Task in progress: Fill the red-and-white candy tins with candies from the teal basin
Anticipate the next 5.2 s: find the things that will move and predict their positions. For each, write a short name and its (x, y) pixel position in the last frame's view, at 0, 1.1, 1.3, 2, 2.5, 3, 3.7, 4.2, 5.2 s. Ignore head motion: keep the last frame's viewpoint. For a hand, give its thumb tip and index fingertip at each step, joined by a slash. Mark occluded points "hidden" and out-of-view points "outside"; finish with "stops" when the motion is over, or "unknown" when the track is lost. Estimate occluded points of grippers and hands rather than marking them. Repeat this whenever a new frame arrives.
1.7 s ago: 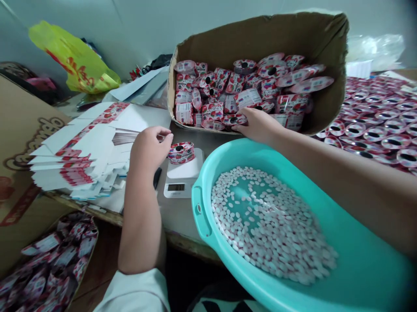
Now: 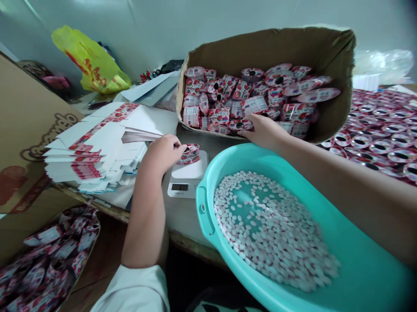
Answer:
red-and-white candy tin: (188, 154) (187, 154) (187, 154) (188, 141) hidden outside hidden hidden hidden
red-and-white candy tin: (240, 126) (240, 126) (240, 126) (246, 112) hidden hidden (195, 155) stops
red-and-white candy tin: hidden hidden hidden hidden hidden hidden hidden (247, 103) (249, 186)
left hand: (184, 142)/(181, 149) (180, 128)/(178, 135) (182, 129)/(181, 134) (188, 146)/(185, 139) outside outside (204, 165)/(201, 151) (160, 191)/(127, 155) (252, 198)/(242, 176)
right hand: (238, 132)/(241, 120) (239, 132)/(241, 122) (239, 132)/(242, 122) (245, 115)/(246, 108) unknown

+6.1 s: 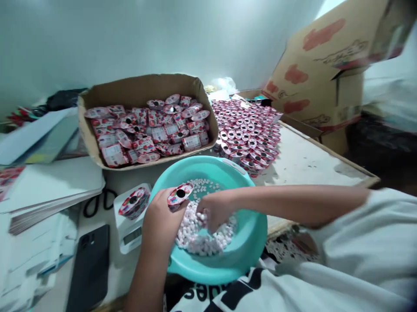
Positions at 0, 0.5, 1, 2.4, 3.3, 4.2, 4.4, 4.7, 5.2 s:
left hand: (184, 200)/(180, 191) (189, 205)/(183, 204) (188, 201)/(183, 191) (184, 206)/(180, 196) (182, 203)/(179, 196) (185, 197)/(176, 189) (184, 196)/(173, 187) (184, 196)/(175, 188) (186, 200)/(179, 191)
right hand: (215, 232)/(207, 222) (194, 210)/(184, 198) (215, 202)/(192, 180) (200, 200)/(184, 186) (204, 255)/(208, 243) (208, 182)/(196, 181) unknown

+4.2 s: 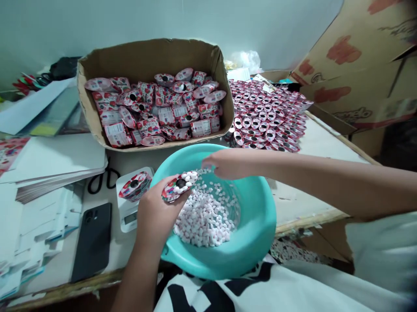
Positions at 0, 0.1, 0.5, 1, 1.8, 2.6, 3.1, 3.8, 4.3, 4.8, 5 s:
red-and-white candy tin: (179, 186) (177, 185) (176, 184) (181, 187) (186, 190) (186, 190) (186, 190) (186, 189) (185, 188) (188, 190) (191, 193)
left hand: (189, 190)/(180, 179) (187, 188)/(177, 177) (188, 188)/(178, 178) (189, 192)/(183, 181) (191, 196)/(190, 187) (194, 195)/(188, 182) (193, 195)/(188, 181) (193, 195)/(187, 181) (193, 194)/(187, 181) (194, 196)/(191, 182) (197, 201)/(193, 184)

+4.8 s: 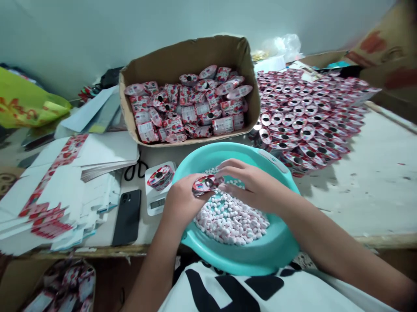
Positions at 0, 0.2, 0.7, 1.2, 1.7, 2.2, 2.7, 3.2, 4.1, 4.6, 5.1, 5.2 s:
red-and-white candy tin: (160, 178) (160, 178) (160, 178) (151, 164) (174, 171) (175, 178) (174, 180) (175, 182) (147, 175) (151, 175) stops
red-and-white candy tin: (207, 185) (209, 188) (217, 182) (222, 170) (229, 166) (228, 166) (225, 172) (227, 168) stops
left hand: (212, 191)/(209, 177) (215, 196)/(211, 180) (193, 183)/(181, 162) (157, 171)/(148, 161) (168, 176)/(175, 163) (166, 183)/(177, 169) (168, 186)/(177, 172) (168, 188)/(178, 177) (151, 178)/(143, 170) (221, 225)/(217, 214) (225, 231)/(225, 226) (223, 227)/(232, 228)
right hand: (221, 186)/(214, 181) (217, 197)/(208, 190) (219, 188)/(216, 174) (223, 175)/(224, 152) (229, 170)/(227, 155) (229, 169)/(226, 157) (225, 175)/(222, 164) (227, 171)/(224, 156) (229, 169)/(226, 157) (226, 171)/(225, 159) stops

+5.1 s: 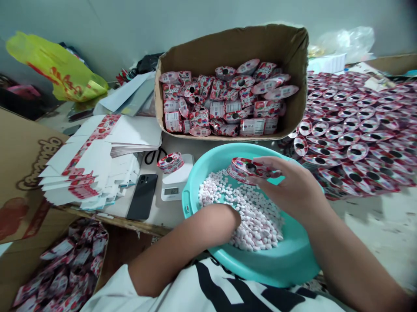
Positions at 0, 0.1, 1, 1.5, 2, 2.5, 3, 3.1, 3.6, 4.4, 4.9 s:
red-and-white candy tin: (251, 171) (251, 172) (245, 185) (247, 182) (249, 179) (247, 181) (245, 179) (246, 179) (244, 180) stops
left hand: (235, 233)/(235, 229) (235, 230)/(244, 233) (232, 181)/(226, 172) (198, 173)/(197, 171) (218, 207)/(217, 206) (221, 222)/(219, 200) (211, 210)/(215, 214) (212, 205)/(215, 210) (169, 155)/(168, 156) (172, 159)/(173, 156) (223, 235)/(221, 236)
right hand: (250, 174)/(253, 162) (250, 176)/(251, 164) (243, 190)/(241, 166) (248, 186)/(247, 166) (249, 183)/(251, 165) (248, 185)/(248, 169) (245, 184)/(245, 167) (245, 184)/(246, 168) (245, 185)/(245, 170) (245, 188)/(243, 174) (245, 187)/(243, 175)

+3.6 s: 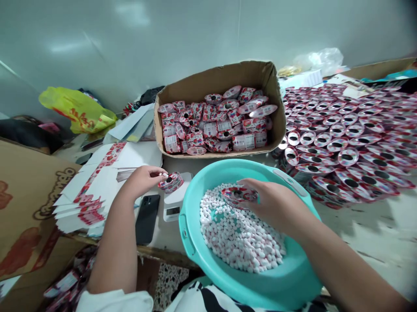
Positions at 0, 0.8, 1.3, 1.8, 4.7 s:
left hand: (168, 176)/(167, 177) (171, 179)/(173, 176) (226, 256)/(223, 256) unknown

